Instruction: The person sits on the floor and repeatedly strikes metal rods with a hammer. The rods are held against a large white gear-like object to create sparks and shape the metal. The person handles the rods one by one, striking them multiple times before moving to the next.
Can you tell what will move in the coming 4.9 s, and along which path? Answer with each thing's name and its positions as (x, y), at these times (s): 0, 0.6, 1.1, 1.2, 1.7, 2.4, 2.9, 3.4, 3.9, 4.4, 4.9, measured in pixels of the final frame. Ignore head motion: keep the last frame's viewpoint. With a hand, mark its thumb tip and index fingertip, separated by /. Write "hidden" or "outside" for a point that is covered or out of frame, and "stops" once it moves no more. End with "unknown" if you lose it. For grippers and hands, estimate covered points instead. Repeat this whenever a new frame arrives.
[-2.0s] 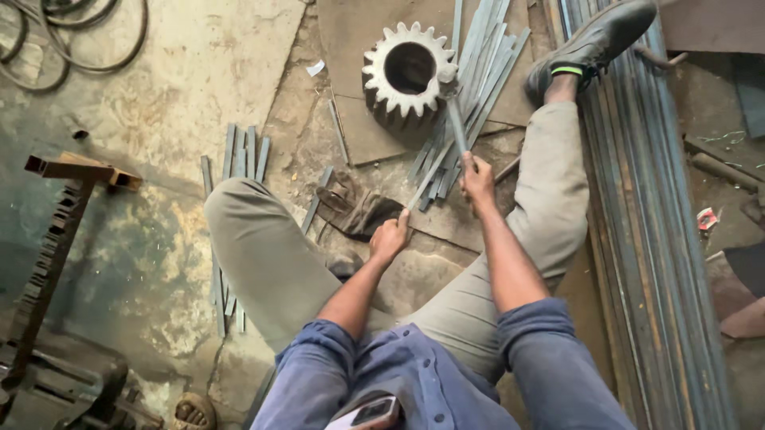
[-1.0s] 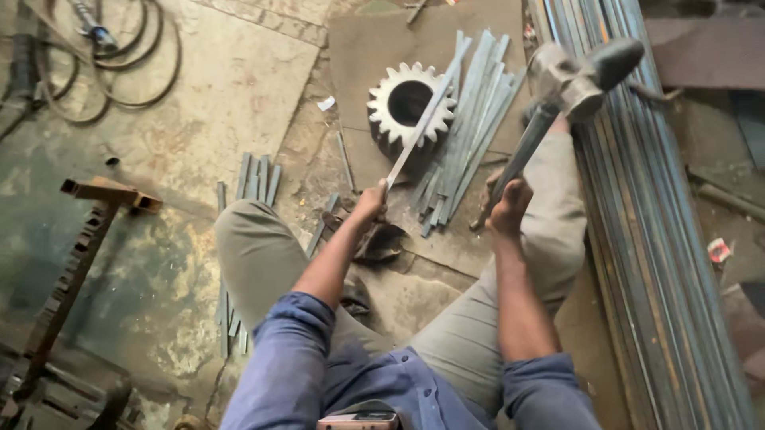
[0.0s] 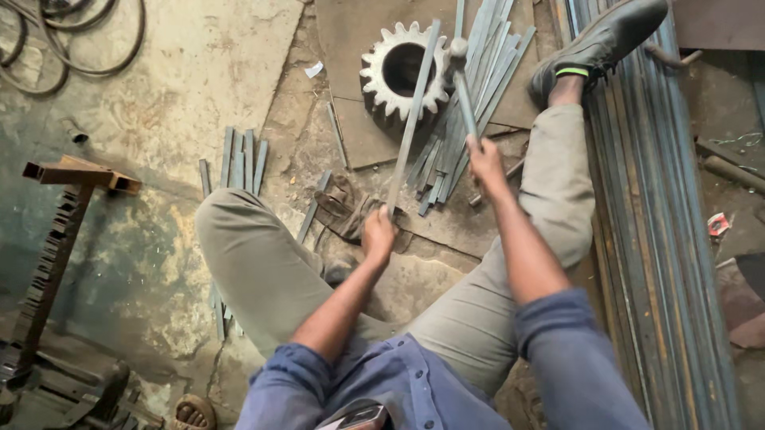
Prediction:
steel-handled hammer: (464, 93) (467, 144) (472, 144) (472, 144) (475, 110) (464, 120) (490, 94) (601, 94) (488, 106) (470, 135) (470, 132)
flat metal strip: (414, 117) (445, 39) (449, 35) (450, 35) (423, 82) (431, 79) (433, 75) (437, 75) (430, 78) (457, 42) (481, 27)
left hand: (385, 204)/(391, 216) (443, 57)/(461, 61) (441, 34)/(481, 33) (441, 37)/(484, 34) (414, 140)/(420, 153) (417, 129)/(420, 139) (413, 121)/(420, 128) (416, 125)/(423, 131) (409, 129)/(415, 134) (447, 69)/(461, 82) (467, 29)/(482, 34)
right hand: (470, 134)/(470, 153) (467, 158)/(465, 177) (468, 158)/(466, 178) (469, 158)/(467, 179) (478, 158)/(470, 180) (471, 157)/(472, 180) (490, 150)/(479, 169) (527, 147)/(512, 137) (478, 157)/(473, 179) (470, 159)/(468, 184) (469, 156)/(468, 180)

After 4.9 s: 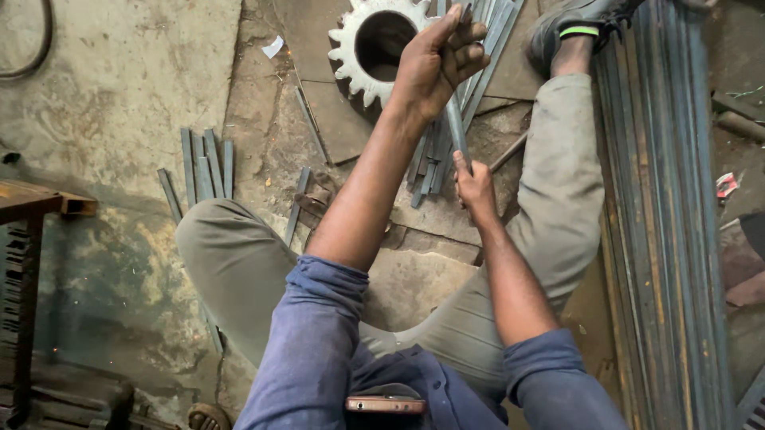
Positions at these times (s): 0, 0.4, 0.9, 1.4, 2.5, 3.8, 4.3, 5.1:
steel-handled hammer: (457, 125) (453, 121) (504, 82) (452, 89) (459, 102) (439, 87) (436, 89) (451, 119)
flat metal strip: (464, 12) (438, 28) (411, 59) (408, 66) (426, 56) (398, 91) (402, 49) (450, 15)
left hand: (447, 15)/(465, 20) (430, 46)/(450, 49) (403, 105)/(408, 125) (403, 119)/(407, 137) (421, 92)/(426, 102) (389, 100)/(400, 94) (397, 136)/(402, 142) (440, 13)/(459, 28)
right hand: (457, 153)/(459, 179) (457, 153)/(456, 177) (490, 151)/(477, 159) (464, 139)/(463, 161) (472, 148)/(460, 173) (450, 126)/(446, 151) (450, 133)/(444, 157) (456, 138)/(449, 166)

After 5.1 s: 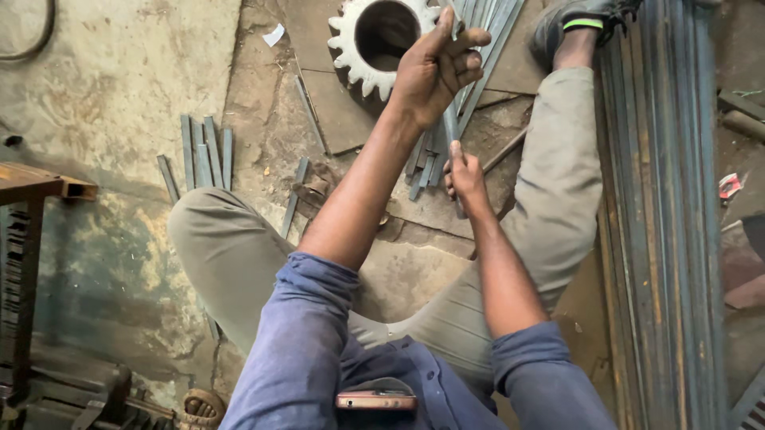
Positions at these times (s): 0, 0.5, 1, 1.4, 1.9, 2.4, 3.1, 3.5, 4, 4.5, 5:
steel-handled hammer: (452, 123) (454, 101) (460, 67) (443, 78) (441, 88) (443, 88) (455, 93) (510, 61) (498, 51) (442, 52) (434, 54)
flat metal strip: (452, 17) (413, 66) (403, 94) (403, 80) (399, 74) (414, 99) (415, 106) (410, 106) (407, 94) (400, 106) (396, 125)
left hand: (442, 15)/(461, 30) (403, 107)/(409, 121) (385, 188)/(387, 197) (386, 170)/(389, 184) (391, 158)/(399, 175) (413, 135)/(432, 148) (412, 145)/(422, 159) (392, 192)/(398, 205) (388, 181)/(391, 207) (379, 187)/(390, 215) (376, 201)/(385, 230)
right hand: (456, 143)/(448, 170) (465, 146)/(451, 172) (463, 129)/(457, 141) (457, 127)/(448, 151) (456, 128)/(445, 155) (458, 131)/(448, 158) (468, 134)/(453, 159) (502, 120)/(480, 127) (500, 100)/(477, 118) (456, 94)/(454, 119) (456, 91)/(458, 114)

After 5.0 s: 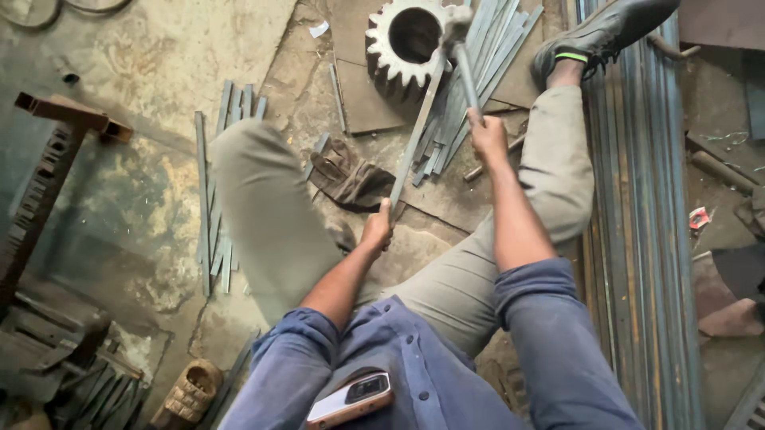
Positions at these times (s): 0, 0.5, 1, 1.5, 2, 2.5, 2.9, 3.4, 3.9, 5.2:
steel-handled hammer: (464, 69) (512, 139) (492, 116) (542, 123) (512, 90) (526, 120) (520, 127) (508, 133) (508, 128) (537, 165)
bunch of flat metal strips: (221, 179) (221, 179) (221, 179) (221, 179) (221, 179) (221, 179) (221, 179) (221, 179) (221, 179) (237, 192)
left hand: (387, 197)/(391, 226) (437, 120)/(435, 89) (163, 305)/(254, 259) (18, 371)/(10, 297) (81, 305)/(106, 242) (195, 228)/(225, 195) (216, 194)/(243, 162) (219, 186)/(244, 156) (216, 177)/(243, 149) (256, 223)/(211, 228)
right hand: (479, 104)/(477, 127) (510, 123)/(496, 148) (494, 113)/(479, 145) (481, 114)/(466, 144) (475, 114)/(460, 146) (500, 120)/(484, 152) (509, 117)/(492, 148) (508, 120)/(493, 150) (505, 123)/(488, 153) (571, 192)/(579, 169)

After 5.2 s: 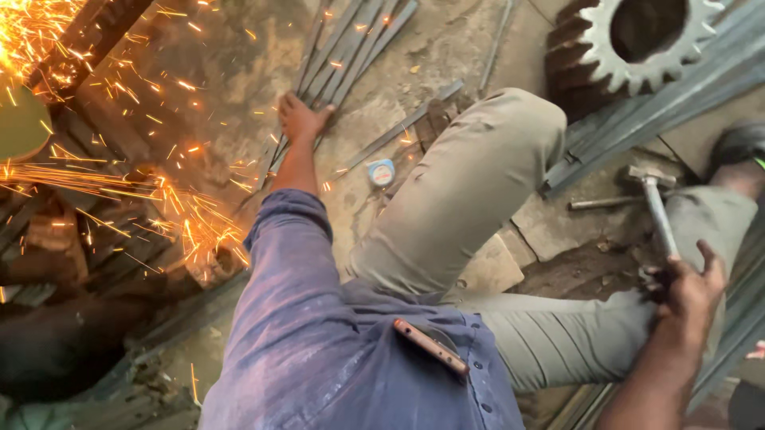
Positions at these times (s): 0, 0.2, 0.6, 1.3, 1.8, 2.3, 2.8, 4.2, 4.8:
steel-handled hammer: (656, 213) (669, 217) (673, 221) (583, 226) (583, 226) (586, 197) (606, 193) (614, 190) (601, 190)
flat metal strip: (400, 127) (400, 127) (400, 127) hidden hidden hidden hidden (619, 3) outside
bunch of flat metal strips: (335, 66) (356, 63) (400, 87) (405, 34) (402, 19) outside stops
left hand: (335, 108)/(289, 89) (332, 111)/(305, 95) (371, 132)/(352, 114) (382, 151)/(364, 134) (342, 126)/(336, 119) (335, 76)/(326, 69) (354, 132)/(341, 127) (575, 97)/(571, 102) outside
right hand: (672, 259)/(695, 241) (690, 255)/(702, 244) (679, 256)/(687, 247) (412, 267)/(410, 265) (459, 220)/(460, 219) (575, 181)/(584, 191) (571, 178)/(589, 176) (602, 169)/(592, 172) (582, 184)/(580, 185)

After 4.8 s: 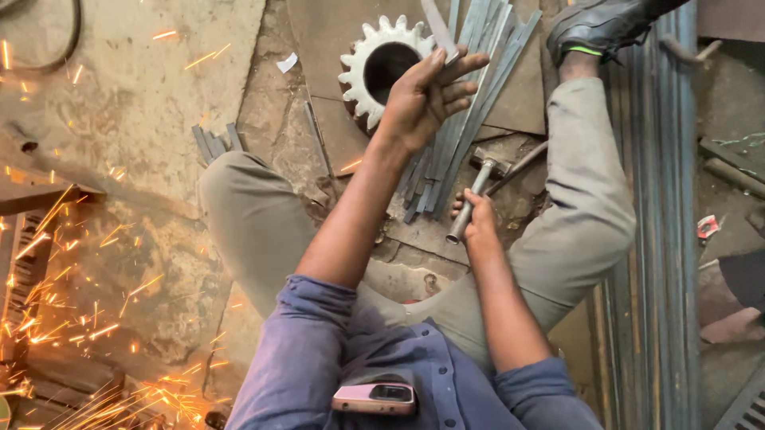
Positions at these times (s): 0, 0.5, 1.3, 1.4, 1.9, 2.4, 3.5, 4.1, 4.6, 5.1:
steel-handled hammer: (477, 188) (474, 193) (520, 98) (498, 87) (476, 64) (457, 108) (470, 102) (453, 64) (442, 61) (453, 107)
flat metal strip: (438, 26) (437, 37) (421, 80) (418, 77) (407, 102) (411, 113) (423, 125) (413, 127) (409, 121) (414, 78)
left hand: (435, 52)/(462, 54) (437, 65)/(458, 72) (413, 128)/(416, 144) (410, 138)/(413, 152) (402, 176)/(406, 186) (409, 181)/(414, 197) (420, 150)/(431, 166) (405, 197)/(415, 214) (399, 199)/(410, 217) (418, 125)/(429, 123)
right hand: (466, 190)/(467, 191) (480, 185)/(459, 192) (503, 160)/(499, 135) (485, 140)/(481, 130) (478, 107)/(477, 86) (466, 136)/(471, 131) (478, 133)/(467, 153) (465, 91)/(466, 104) (457, 81)/(464, 89) (460, 138)/(468, 147)

